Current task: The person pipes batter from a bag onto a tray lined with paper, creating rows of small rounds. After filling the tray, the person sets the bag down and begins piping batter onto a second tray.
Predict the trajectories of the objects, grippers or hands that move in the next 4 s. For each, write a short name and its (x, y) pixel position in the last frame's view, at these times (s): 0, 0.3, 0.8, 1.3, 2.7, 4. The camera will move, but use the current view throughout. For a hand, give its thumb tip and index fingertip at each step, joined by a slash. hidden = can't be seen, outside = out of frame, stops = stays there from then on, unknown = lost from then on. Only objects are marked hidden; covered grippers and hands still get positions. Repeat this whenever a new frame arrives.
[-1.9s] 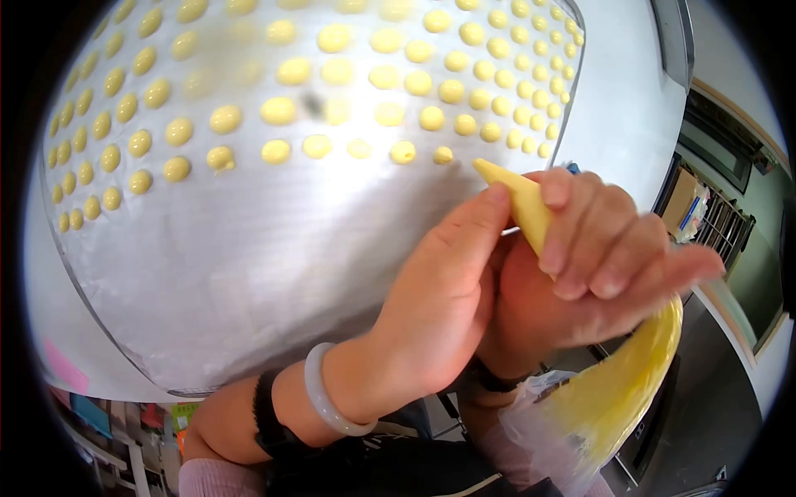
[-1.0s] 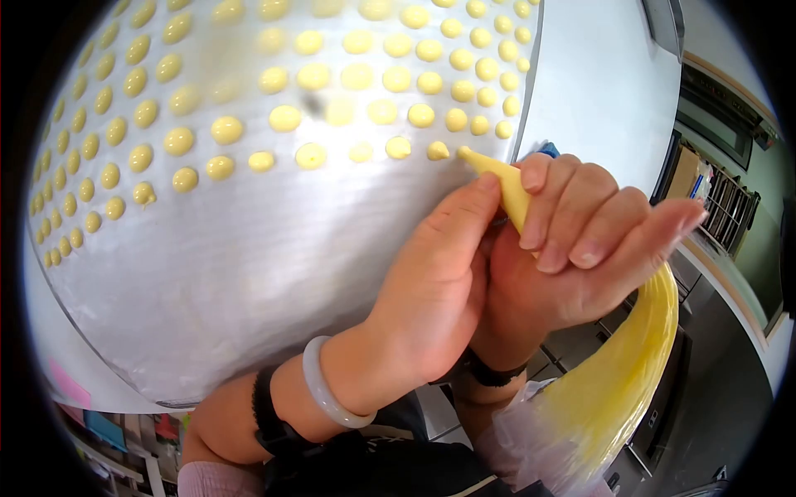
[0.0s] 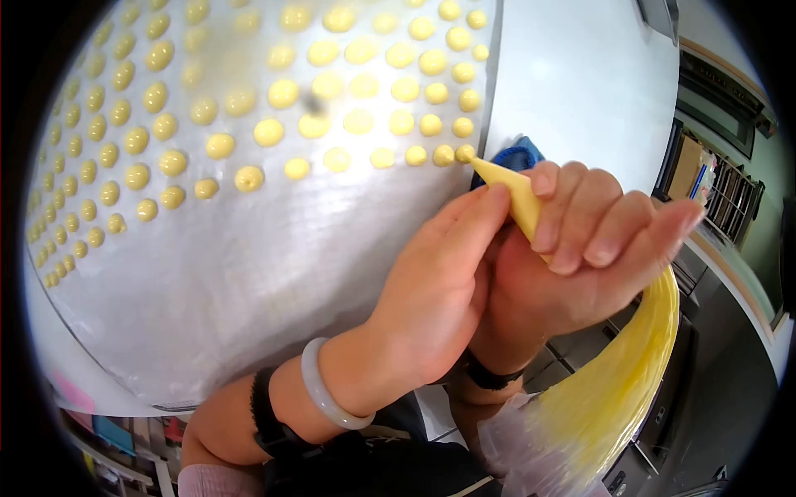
piping bag of yellow batter: (609, 273) (702, 381) hidden hidden hidden hidden
blue cloth: (514, 162) (514, 162) (514, 162) (560, 260) hidden hidden
left hand: (491, 182)/(533, 193) (599, 422)/(721, 363) unknown
right hand: (696, 219)/(605, 258) (635, 362)/(622, 339) (593, 340)/(624, 261) (547, 285)/(572, 260) unknown

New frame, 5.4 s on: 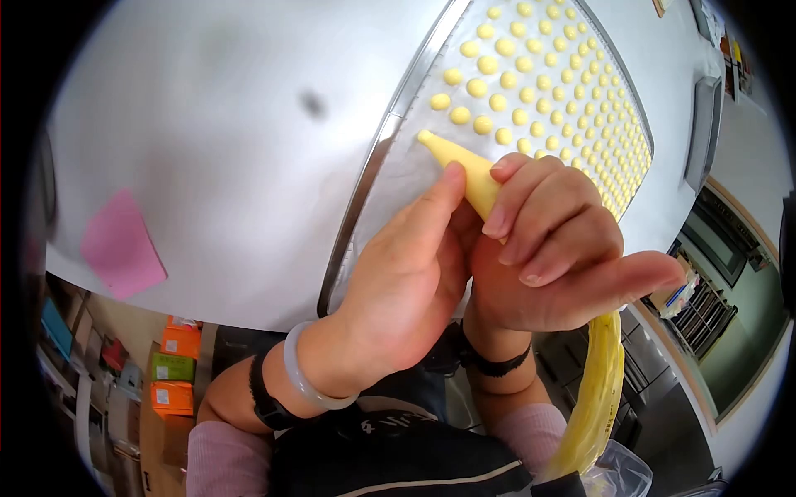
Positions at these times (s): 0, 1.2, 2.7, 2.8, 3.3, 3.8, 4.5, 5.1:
piping bag of yellow batter: (578, 280) (601, 285) (623, 288) (621, 276) (630, 287) (638, 285) (645, 282) (640, 279)
left hand: (443, 160)/(504, 169) (507, 180)/(547, 180) (529, 201)/(566, 216) (529, 195)/(565, 211) (548, 208)/(579, 229) (568, 219)/(592, 240) (611, 238)/(618, 247) (586, 225)/(601, 229)
right hand: (676, 288)/(542, 274) (672, 309)/(560, 283) (685, 293)/(603, 285) (681, 282)/(599, 277) (681, 294)/(612, 282) (682, 293)/(622, 285) (670, 316)/(634, 257) (673, 293)/(626, 277)

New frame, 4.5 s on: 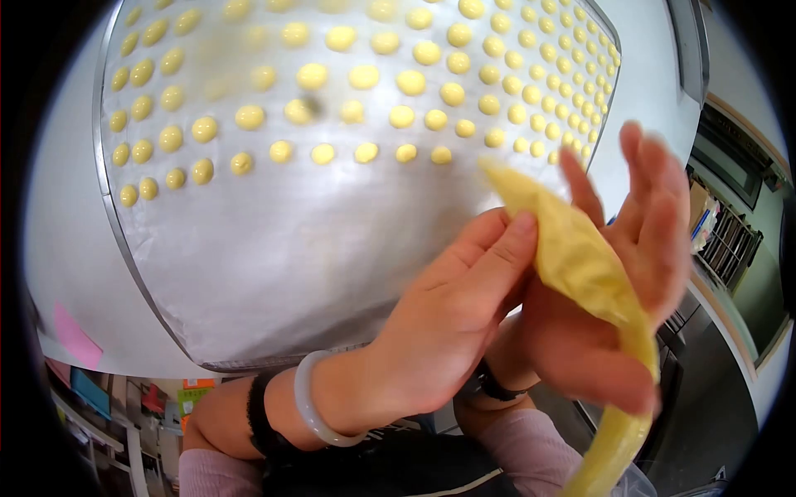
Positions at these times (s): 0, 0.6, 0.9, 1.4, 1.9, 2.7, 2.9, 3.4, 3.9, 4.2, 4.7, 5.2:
piping bag of yellow batter: (616, 304) (619, 277) (636, 302) (633, 267) (643, 267) (652, 276) (648, 257) (658, 261) (421, 491) (137, 418) (128, 438) (165, 458)
left hand: (526, 206)/(563, 215) (484, 185)/(532, 183) (512, 204)/(553, 211) (542, 200)/(572, 205) (549, 199)/(575, 207) (578, 207)/(597, 215) (583, 206)/(601, 214) (601, 212)/(614, 218) (261, 322)/(349, 278) (117, 272)/(144, 241) (128, 265)/(150, 243) (154, 257)/(175, 250)
right hand: (669, 395)/(574, 253) (693, 298)/(579, 285) (700, 314)/(592, 299) (698, 286)/(612, 271) (697, 281)/(620, 269) (697, 276)/(637, 268) (694, 267)/(636, 258) (698, 274)/(645, 256) outside unknown

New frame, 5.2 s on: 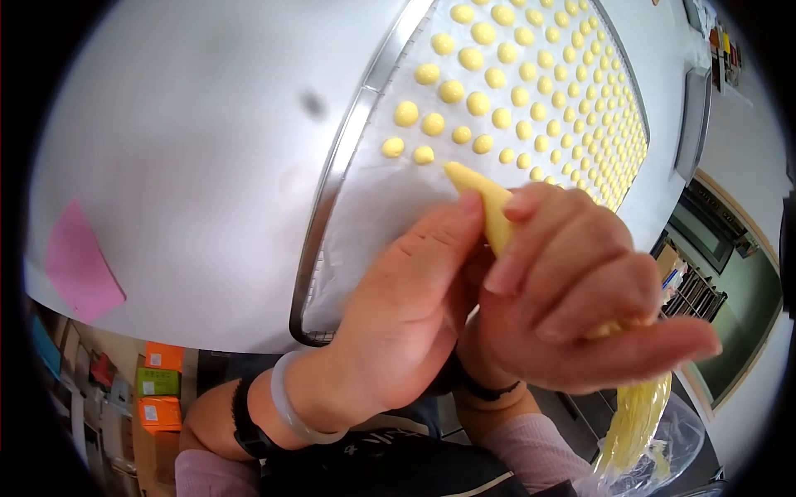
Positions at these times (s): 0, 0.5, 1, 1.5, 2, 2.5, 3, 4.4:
piping bag of yellow batter: (607, 328) (608, 304) (602, 286) (627, 304) (620, 286) (631, 296) (620, 281) (628, 281)
left hand: (449, 189)/(506, 195) (486, 205)/(531, 216) (506, 207)/(537, 220) (536, 221)/(562, 235) (555, 230)/(576, 243) (563, 235)/(580, 247) (564, 231)/(581, 234) (579, 239)/(594, 250)
right hand: (700, 329)/(551, 317) (694, 303)/(572, 307) (681, 287)/(579, 292) (680, 296)/(596, 296) (673, 287)/(605, 290) (674, 288)/(614, 292) (668, 273)/(611, 281) (668, 274)/(620, 282)

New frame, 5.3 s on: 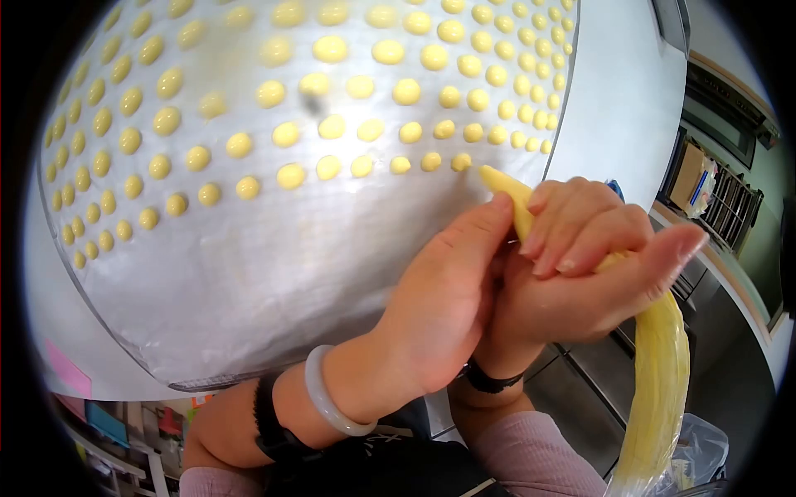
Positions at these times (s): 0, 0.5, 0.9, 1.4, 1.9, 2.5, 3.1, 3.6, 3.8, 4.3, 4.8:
piping bag of yellow batter: (612, 262) (628, 243) (633, 232) (644, 228) outside (79, 413) hidden (92, 441) (91, 404) (117, 419) (159, 450)
left hand: (490, 192)/(530, 200) (522, 193)/(556, 204) (537, 193)/(566, 196) (553, 191)/(578, 198) (288, 399)/(376, 352) (107, 371)/(115, 335) (116, 396)/(97, 336) (129, 404)/(104, 324) (131, 395)/(110, 311) unknown
right hand: (698, 240)/(580, 267) (694, 211)/(596, 247) (688, 192)/(609, 234) (690, 204)/(622, 229) outside unknown

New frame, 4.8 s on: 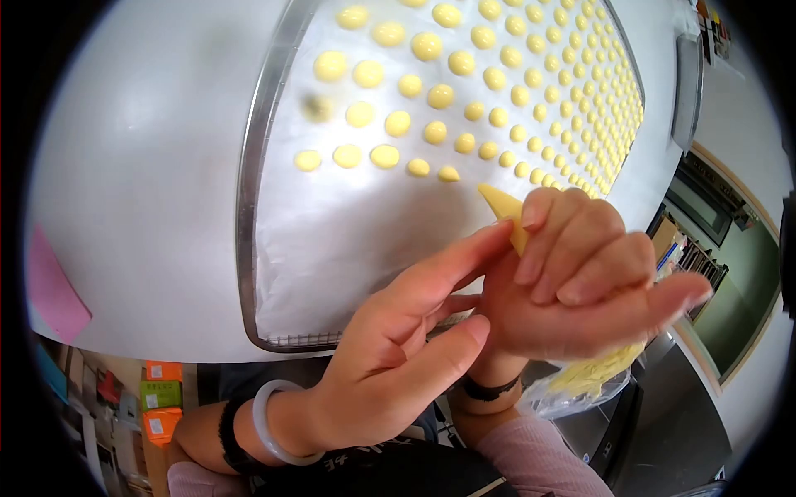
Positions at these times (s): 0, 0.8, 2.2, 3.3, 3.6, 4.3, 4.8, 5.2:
piping bag of yellow batter: (603, 304) (621, 280) (631, 281) (640, 275) (641, 275) stops
left hand: (473, 321)/(493, 221) (523, 311)/(532, 230) (559, 295)/(571, 237) (583, 287)/(587, 239) (588, 285)/(591, 241) unknown
right hand: (692, 289)/(573, 294) (682, 268)/(597, 277) (673, 265)/(616, 271) (669, 256)/(628, 266) (668, 255)/(627, 262) (661, 250)/(624, 258) (662, 252)/(626, 260) (665, 249)/(632, 262)

